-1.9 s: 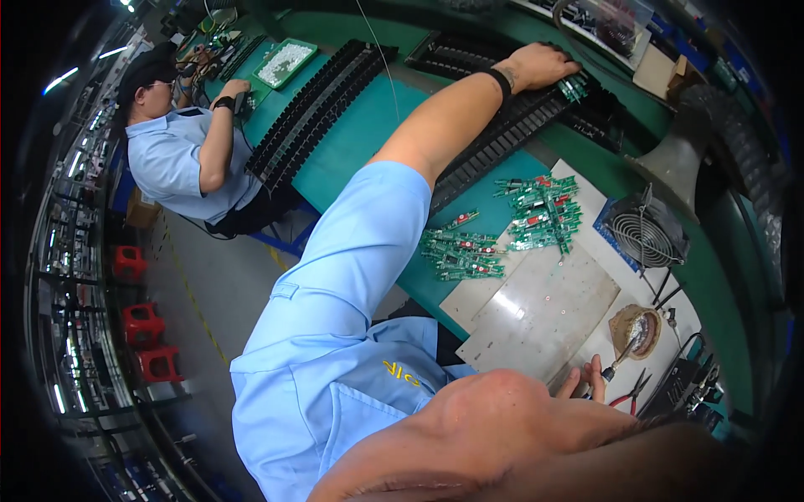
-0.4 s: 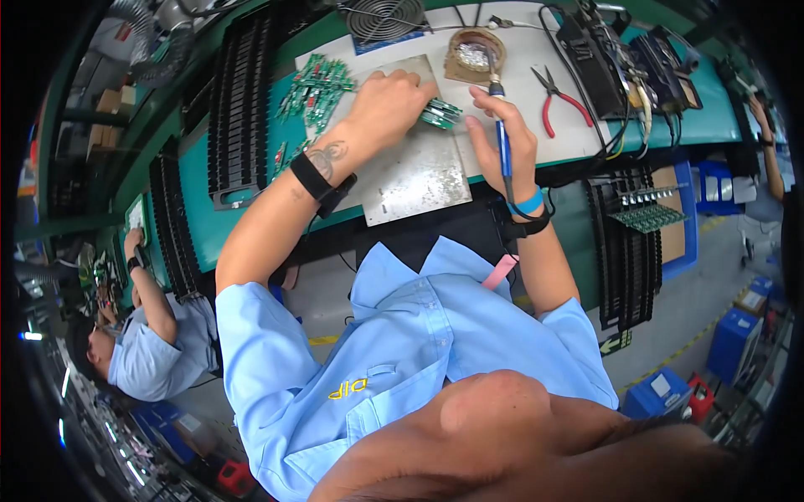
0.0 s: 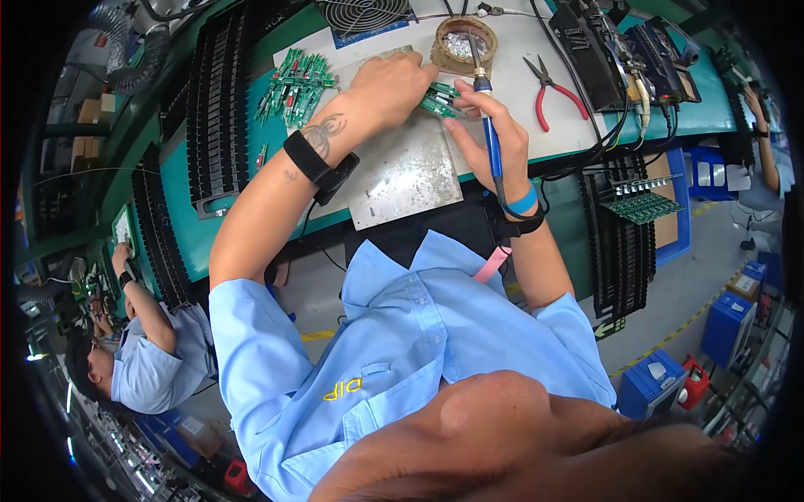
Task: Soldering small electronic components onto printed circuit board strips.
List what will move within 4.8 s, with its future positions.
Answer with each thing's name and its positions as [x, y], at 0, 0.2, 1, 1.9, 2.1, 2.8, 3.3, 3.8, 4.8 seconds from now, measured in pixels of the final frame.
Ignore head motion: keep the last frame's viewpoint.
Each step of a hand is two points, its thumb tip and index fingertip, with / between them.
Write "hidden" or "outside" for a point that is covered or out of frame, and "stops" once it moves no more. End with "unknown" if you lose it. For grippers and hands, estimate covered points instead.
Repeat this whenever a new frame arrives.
blue-handled soldering iron: [486, 110] [489, 110] [497, 105] [441, 134] [434, 138] [443, 148] [451, 155] [462, 164] [464, 164]
thin solder wire: [107, 169] [107, 169] hidden [156, 170] [160, 167] [183, 156] [207, 145] [233, 128] hidden
bunch of green circuit board strips: [437, 99] [442, 98] [415, 96] stops
left hand: [405, 89]/[421, 77] [411, 93]/[428, 79] [350, 251]/[347, 217] [250, 198]/[246, 192] [249, 200]/[246, 194] [246, 205]/[244, 198] [336, 181]/[333, 174] [368, 163]/[371, 151] unknown
right hand: [453, 120]/[465, 92] [457, 117]/[465, 91] [465, 118]/[473, 91] [424, 151]/[415, 128] [419, 154]/[411, 131] [421, 166]/[418, 140] [429, 171]/[431, 150] [457, 161]/[460, 153] [455, 161]/[461, 153]

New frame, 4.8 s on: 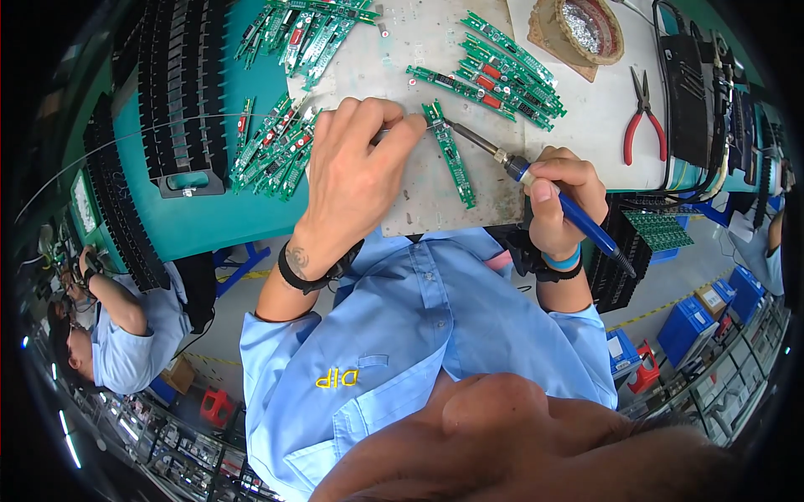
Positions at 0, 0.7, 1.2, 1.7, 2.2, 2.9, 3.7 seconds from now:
blue-handled soldering iron: [540, 184] [546, 184] [613, 128] [616, 123] [600, 116] [547, 113] [522, 139]
thin solder wire: hidden [206, 114] [185, 154] [195, 82] [217, 13] [179, 26] [193, 164]
green circuit board strip: [450, 154] [450, 154] [455, 149] [436, 138] [350, 55] [365, 31] [365, 31]
green circuit board strip: [461, 92] [461, 92] [461, 92] [461, 92] [461, 92] [469, 92] [453, 134]
right hand: [531, 178]/[538, 166] [547, 181]/[550, 164] [597, 124]/[611, 106] [607, 118]/[617, 97] [587, 120]/[599, 99] [512, 116]/[522, 102] [482, 147]/[496, 132]

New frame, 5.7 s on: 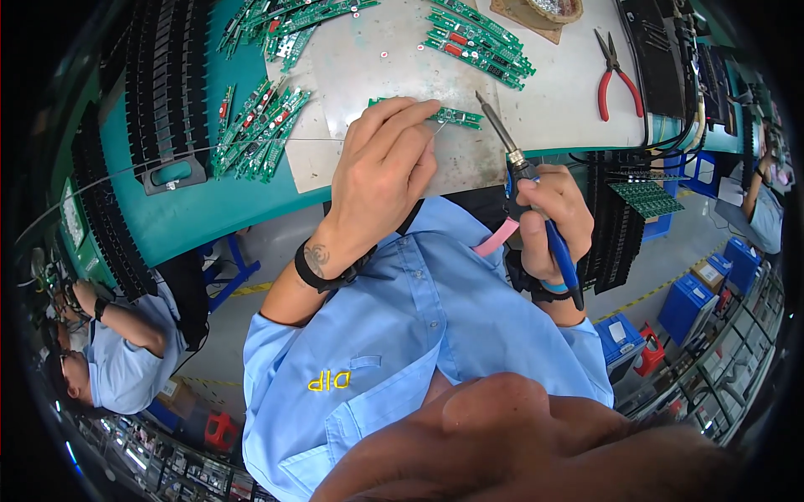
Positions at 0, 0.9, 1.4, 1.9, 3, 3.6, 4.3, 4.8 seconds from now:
blue-handled soldering iron: [528, 186] [523, 196] [534, 200] [534, 205] [529, 130] [536, 118] [517, 132] [521, 129]
thin solder wire: [220, 146] [222, 151] [221, 148] [227, 137] [195, 152] [169, 135] [152, 140] [149, 129]
green circuit board strip: [426, 113] [427, 114] [428, 113] [428, 114] [434, 115] [446, 141] [438, 153] [427, 166]
left hand: [423, 146]/[426, 136] [425, 148]/[425, 142] [425, 149]/[425, 143] [438, 150]/[441, 140] [398, 164]/[401, 146] [420, 143]/[429, 116] [413, 150]/[422, 150] [407, 142]/[426, 147]
right hand: [522, 212]/[526, 178] [515, 195]/[515, 172] [530, 203]/[531, 177] [531, 207]/[532, 184] [499, 144]/[500, 124] [482, 129]/[502, 103] [446, 143]/[486, 125] [441, 143]/[486, 130]

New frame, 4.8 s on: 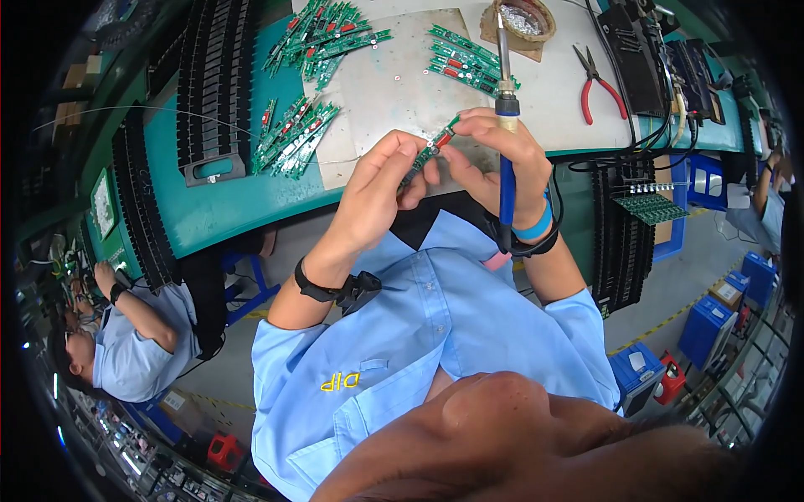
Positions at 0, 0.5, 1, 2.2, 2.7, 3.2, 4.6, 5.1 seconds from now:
blue-handled soldering iron: [506, 128] [533, 144] [512, 207] [509, 204] [510, 207] [517, 206] [532, 188] [495, 114]
thin solder wire: [207, 118] [217, 128] [227, 121] [229, 126] [229, 123] [230, 127] [221, 123] [211, 118]
green circuit board strip: [427, 152] [419, 149] [419, 134] [422, 137] [423, 136] [423, 136] [412, 132] [443, 147]
left hand: [416, 147]/[432, 152] [417, 148]/[432, 142] [426, 140]/[432, 130] [430, 144]/[434, 133] [428, 143]/[435, 133] [427, 142]/[435, 131] [403, 132]/[418, 123] [435, 155]/[437, 143]
right hand: [444, 147]/[475, 127] [486, 172]/[511, 142] [497, 217]/[500, 199] [494, 208]/[494, 194] [496, 212]/[496, 196] [505, 215]/[506, 197] [517, 192]/[523, 169] [458, 140]/[475, 92]

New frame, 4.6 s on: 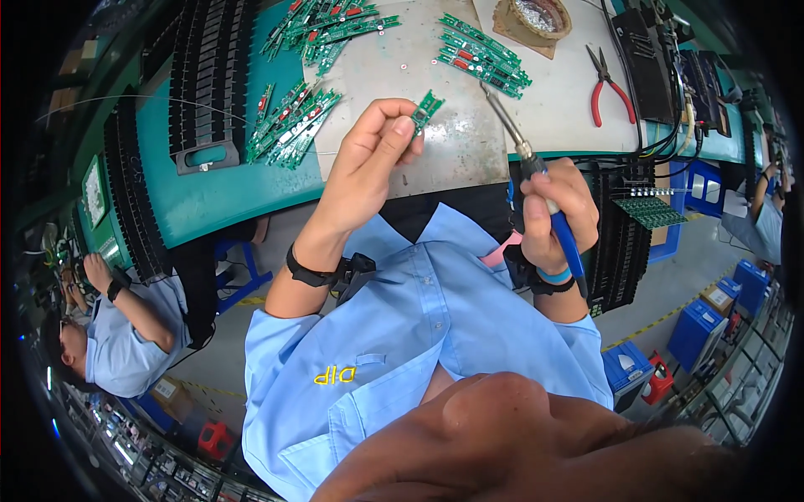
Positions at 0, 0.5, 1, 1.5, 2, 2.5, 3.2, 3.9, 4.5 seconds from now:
blue-handled soldering iron: [540, 188] [507, 109] [499, 106] [511, 200] [507, 194] [507, 193] [573, 100] [567, 81] hidden
thin solder wire: [214, 108] [203, 103] [200, 96] [215, 109] [216, 105] [214, 110] [202, 98] [160, 96] [155, 103]
green circuit board strip: [416, 123] [445, 142] [425, 160] [413, 138] [414, 140] [413, 140] [392, 144] [334, 151] [358, 154]
left hand: [407, 122]/[423, 114] [440, 148]/[442, 135] [437, 140]/[439, 129] [414, 110]/[415, 105] [419, 114]/[420, 108] [420, 115]/[419, 108] [390, 113]/[395, 103] [308, 122]/[322, 116] [326, 135]/[341, 116]
right hand: [524, 192]/[533, 169] [464, 134]/[487, 85] [466, 126]/[482, 83] [501, 209]/[502, 186] [497, 203]/[495, 183] [495, 203]/[495, 183] [548, 103]/[552, 81] [559, 85]/[560, 61] unknown

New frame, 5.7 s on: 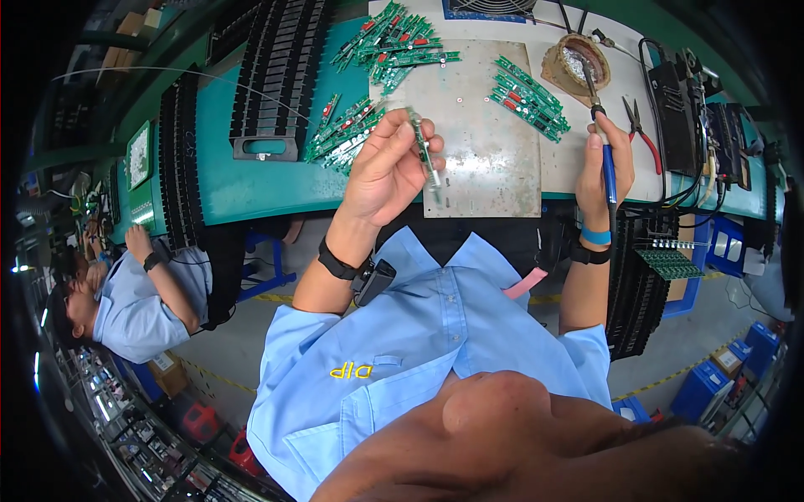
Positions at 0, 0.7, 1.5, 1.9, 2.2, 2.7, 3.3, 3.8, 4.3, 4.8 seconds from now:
blue-handled soldering iron: hidden [585, 134] [558, 134] [540, 149] [560, 176] [565, 205] [561, 200] [557, 198] [600, 165] [604, 135]
thin solder wire: [239, 85] [225, 85] [261, 95] [260, 111] [299, 99] [329, 88] [334, 92] [331, 101] [328, 96] [307, 90]
green circuit board strip: [425, 153] [404, 45] [411, 66] stops
green circuit board strip: [524, 117] [523, 114] [514, 121] [499, 130] [494, 146] stops
left hand: [398, 126]/[407, 115] [412, 32]/[407, 20] [412, 184]/[416, 167] [389, 179]/[394, 170] [454, 167]/[457, 157] [477, 155]/[481, 147] [481, 158]/[483, 150] [482, 158]/[483, 150] [478, 158]/[479, 151] [469, 139]/[471, 131]

